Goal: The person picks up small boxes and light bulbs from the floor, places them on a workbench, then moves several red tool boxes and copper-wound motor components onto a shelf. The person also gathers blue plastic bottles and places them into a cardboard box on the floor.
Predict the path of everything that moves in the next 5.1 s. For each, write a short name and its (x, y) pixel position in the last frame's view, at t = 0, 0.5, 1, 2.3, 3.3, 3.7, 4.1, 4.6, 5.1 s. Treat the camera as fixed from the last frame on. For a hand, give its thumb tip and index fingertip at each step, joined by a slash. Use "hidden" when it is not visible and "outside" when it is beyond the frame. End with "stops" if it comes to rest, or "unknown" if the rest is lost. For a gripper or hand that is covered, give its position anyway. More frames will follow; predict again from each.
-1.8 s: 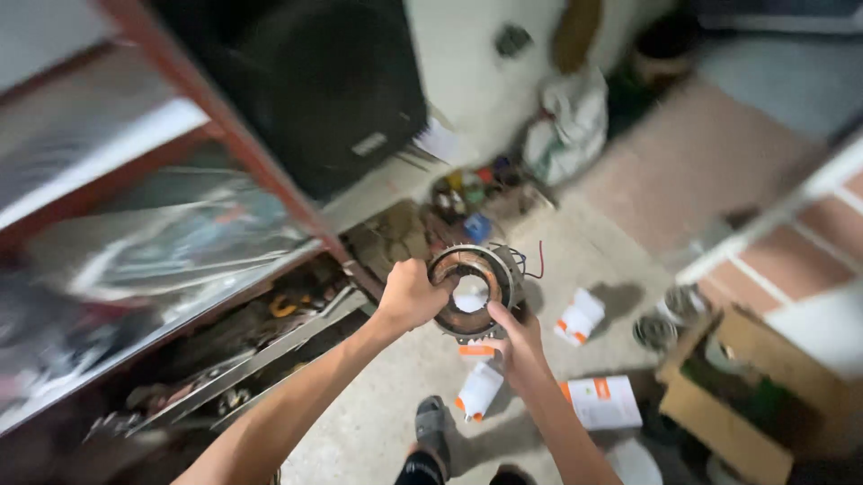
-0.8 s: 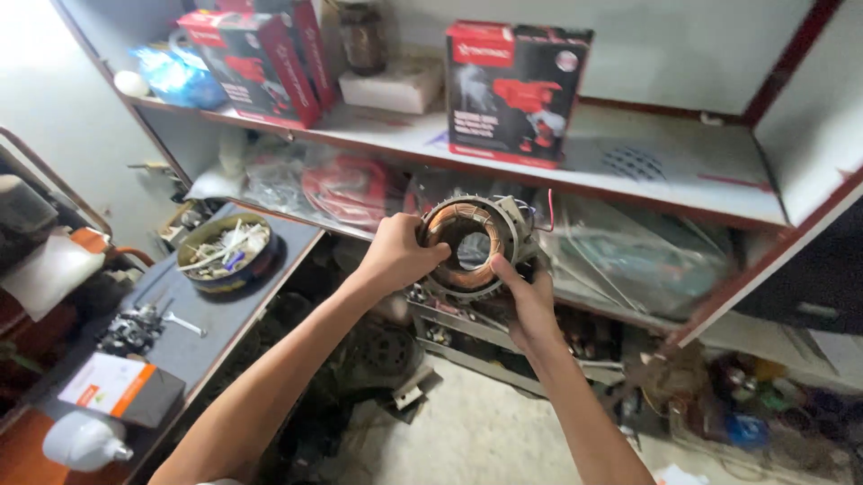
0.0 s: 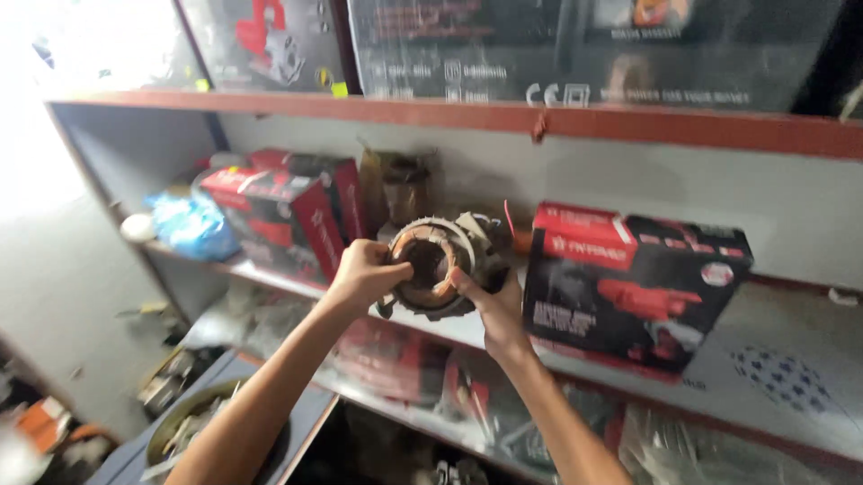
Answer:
copper-wound motor stator: (437, 265) (450, 200) (463, 197) (455, 178) stops
red and black electric drill box: (628, 290) (628, 290) (628, 290) (628, 290) (627, 285) (532, 272) (453, 249) (451, 253) (438, 255)
left hand: (410, 266)/(402, 268) (429, 205)/(425, 204) (447, 187)/(439, 185) (464, 217)/(442, 169) (546, 309)/(529, 268) (452, 288)/(446, 261) (376, 274)/(346, 252) (374, 281)/(348, 253) (425, 326)/(426, 303)
right hand: (460, 273)/(478, 247) (466, 200)/(483, 188) (492, 180)/(486, 187) (468, 213)/(486, 190) (638, 336)/(672, 324) (530, 321)/(564, 301) (453, 306)/(483, 286) (458, 311)/(476, 313) (464, 339)/(484, 301)

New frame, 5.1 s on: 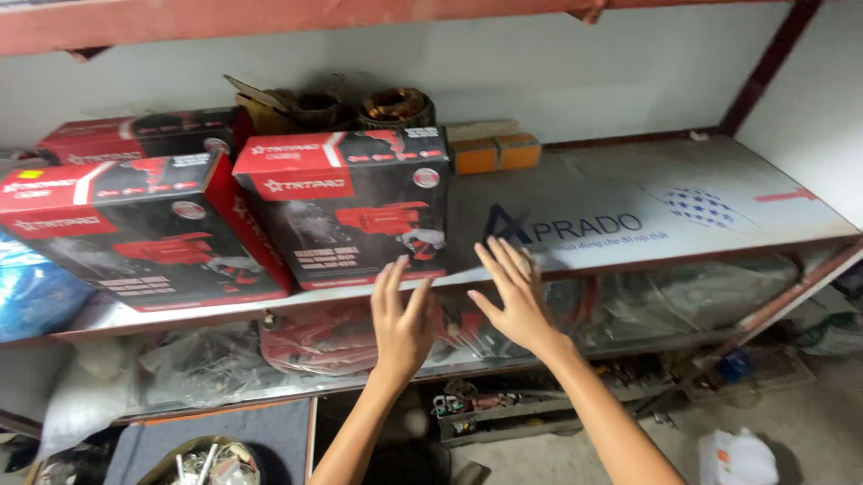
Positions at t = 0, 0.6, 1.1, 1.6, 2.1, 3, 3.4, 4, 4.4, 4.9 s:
left hand: (430, 298)/(428, 274) (788, 475)/(825, 420) outside outside outside outside outside outside outside outside
right hand: (473, 294)/(481, 248) outside outside outside outside outside outside outside outside outside

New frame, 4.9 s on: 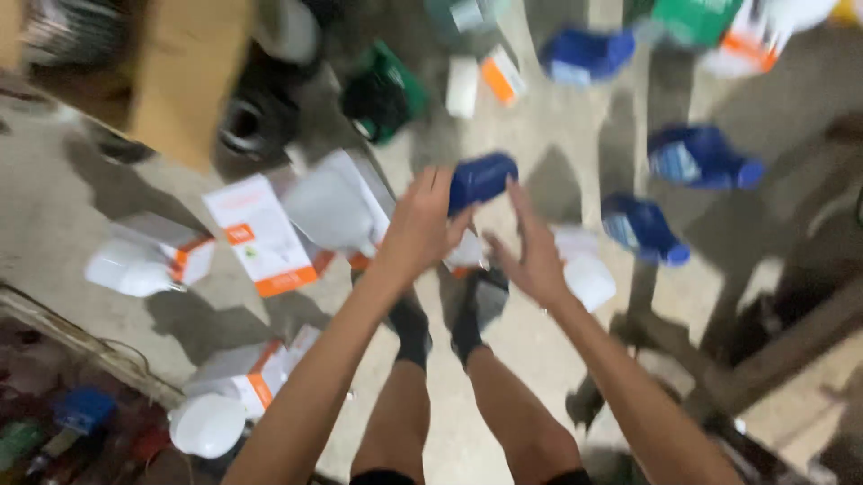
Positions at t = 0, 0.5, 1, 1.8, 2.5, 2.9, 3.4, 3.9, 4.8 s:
blue plastic bottle: (479, 181) (78, 129) (44, 48) (154, 44) (109, 51) stops
blue plastic bottle: (643, 229) (643, 229) (643, 229) (643, 229) (643, 229) (643, 229) (639, 232) (670, 227) (57, 127)
left hand: (472, 210)/(455, 167) (88, 175)/(7, 153) (50, 66)/outside (174, 68)/(140, 48) (434, 77)/(443, 31) (661, 221)/(687, 209) (636, 251)/(650, 230) (605, 238)/(644, 189) (134, 205)/(20, 60)
right hand: (488, 234)/(518, 182) (257, 247)/(243, 170) (154, 194)/(159, 133) (190, 132)/(184, 81) (495, 203)/(534, 166) (650, 266)/(687, 257) (631, 255)/(671, 243) (667, 260)/(700, 231) outside

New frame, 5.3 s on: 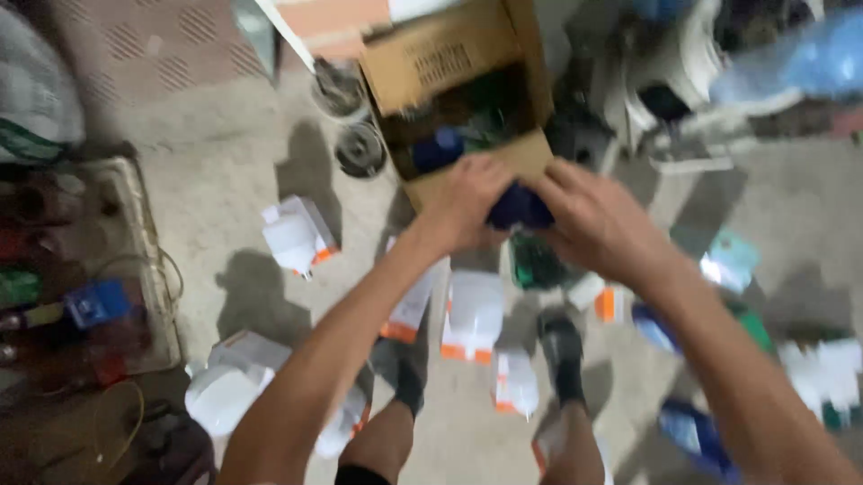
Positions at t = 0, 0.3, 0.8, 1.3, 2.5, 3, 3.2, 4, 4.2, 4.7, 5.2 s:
blue plastic bottle: (519, 206) (538, 133) (494, 116) (485, 135) (473, 135) (486, 137) stops
blue plastic bottle: (655, 327) (655, 327) (655, 327) (655, 327) (655, 327) (655, 327) (655, 327) (655, 327) (663, 327) (702, 325) (677, 223)
left hand: (505, 231)/(516, 177) (523, 164)/(533, 106) (463, 164)/(461, 110) (453, 159)/(451, 138) (430, 177)/(444, 125) (511, 189)/(558, 155) (572, 217)/(634, 200) (683, 357)/(709, 351) (665, 352)/(698, 348) (701, 334)/(728, 323) (685, 248)/(716, 214)
right hand: (524, 235)/(522, 186) (560, 150)/(557, 102) (517, 121)/(507, 92) (501, 139)/(488, 116) (479, 172)/(485, 130) (622, 244)/(632, 231) (699, 284)/(707, 277) (700, 392)/(720, 380) (680, 381)/(696, 373) (692, 380)/(711, 371) (613, 263)/(690, 232)

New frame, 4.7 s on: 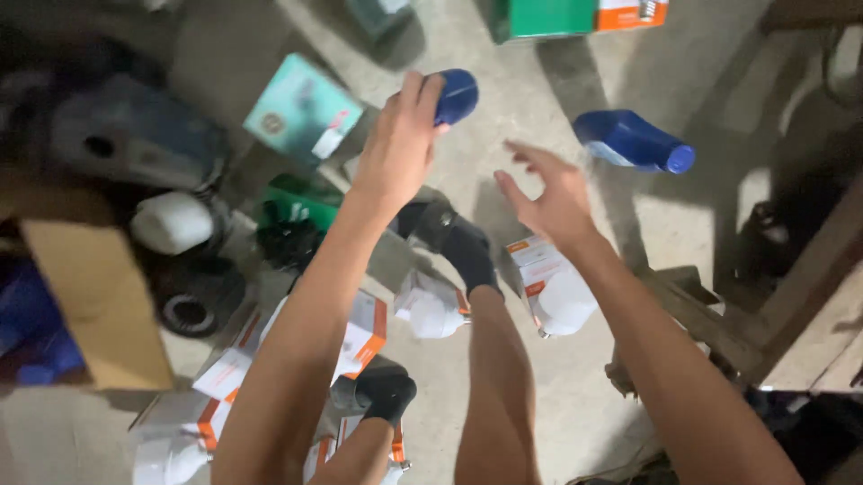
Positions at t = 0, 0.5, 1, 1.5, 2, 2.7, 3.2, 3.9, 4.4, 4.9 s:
blue plastic bottle: (449, 97) (56, 275) outside outside outside outside outside stops
blue plastic bottle: (631, 141) (631, 141) (631, 141) (631, 141) (631, 141) (631, 141) (631, 141) (631, 141) (631, 141) (601, 150)
left hand: (438, 137)/(436, 92) (22, 376)/outside outside outside outside outside (98, 340)/(51, 310) (529, 240)/(578, 201) (615, 200)/(670, 173) (591, 180)/(622, 163)
right hand: (498, 185)/(510, 140) (193, 300)/(146, 182) (174, 397)/(72, 370) (186, 338)/(125, 302) (187, 343)/(146, 287) (145, 316)/(85, 290) (251, 286)/(191, 239) (647, 262)/(652, 244) (623, 226)/(666, 195) (576, 233)/(616, 212)

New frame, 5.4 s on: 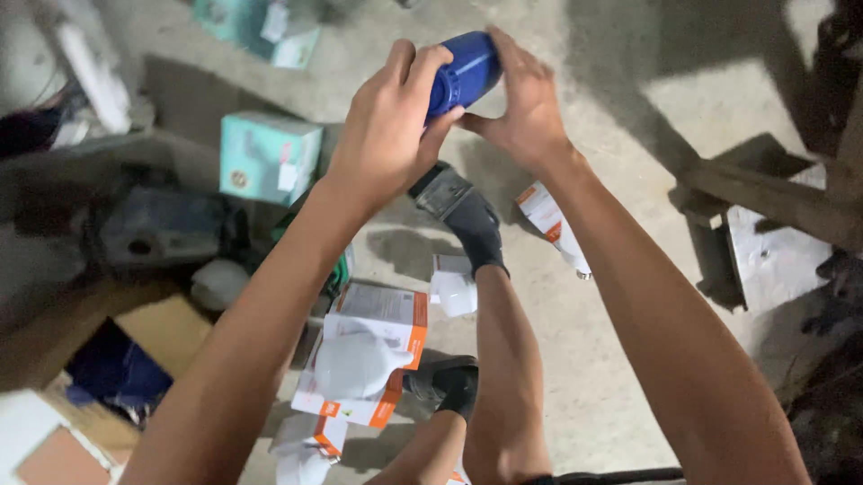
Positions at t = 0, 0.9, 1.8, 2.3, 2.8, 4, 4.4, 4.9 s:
blue plastic bottle: (461, 73) outside outside (122, 453) (120, 480) stops
left hand: (453, 108)/(440, 53) outside outside (173, 418)/(134, 420) (213, 429)/(152, 430) unknown
right hand: (462, 123)/(497, 30) (160, 469)/(66, 432) (266, 427)/(205, 388) (275, 389)/(217, 365) (268, 394)/(213, 394) unknown

